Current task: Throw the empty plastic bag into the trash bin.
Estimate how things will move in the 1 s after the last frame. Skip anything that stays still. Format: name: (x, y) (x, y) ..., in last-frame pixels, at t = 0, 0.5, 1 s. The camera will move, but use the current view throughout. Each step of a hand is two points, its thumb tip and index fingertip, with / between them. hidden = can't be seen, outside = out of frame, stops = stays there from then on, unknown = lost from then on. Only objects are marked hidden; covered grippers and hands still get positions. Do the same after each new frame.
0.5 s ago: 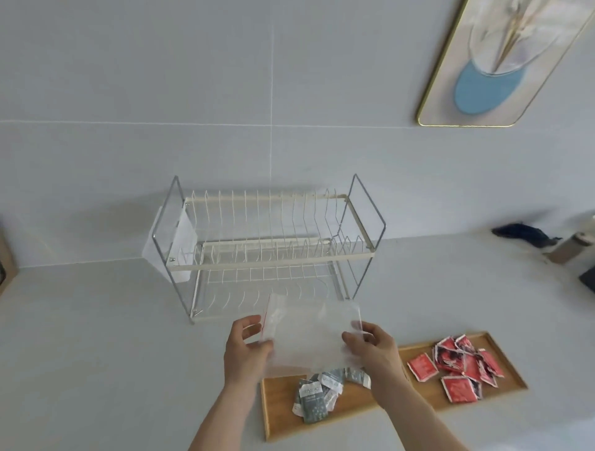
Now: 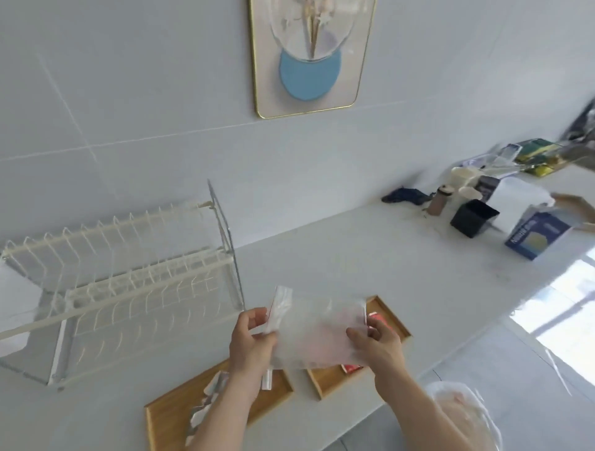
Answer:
clear plastic zip bag: (316, 332) (490, 367) (527, 430)
left hand: (278, 332)/(268, 312) (451, 347)/(453, 329) (493, 402)/(496, 392)
right hand: (349, 335)/(354, 323) (524, 391)/(525, 383) outside

